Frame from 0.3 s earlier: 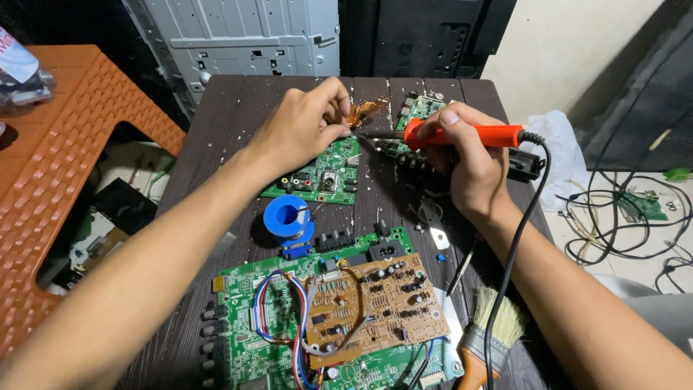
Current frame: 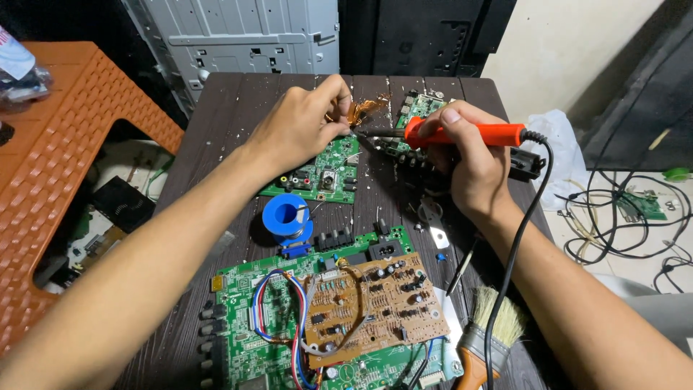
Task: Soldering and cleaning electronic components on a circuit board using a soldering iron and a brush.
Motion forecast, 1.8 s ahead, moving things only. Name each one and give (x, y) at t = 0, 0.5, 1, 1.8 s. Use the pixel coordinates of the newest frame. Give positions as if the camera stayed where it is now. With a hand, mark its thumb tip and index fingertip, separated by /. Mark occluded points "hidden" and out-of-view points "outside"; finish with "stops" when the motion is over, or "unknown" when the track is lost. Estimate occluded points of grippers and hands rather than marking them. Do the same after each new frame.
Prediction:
right hand: (447, 112)/(422, 134) (435, 115)/(412, 137) (433, 115)/(411, 138) (454, 112)/(427, 134)

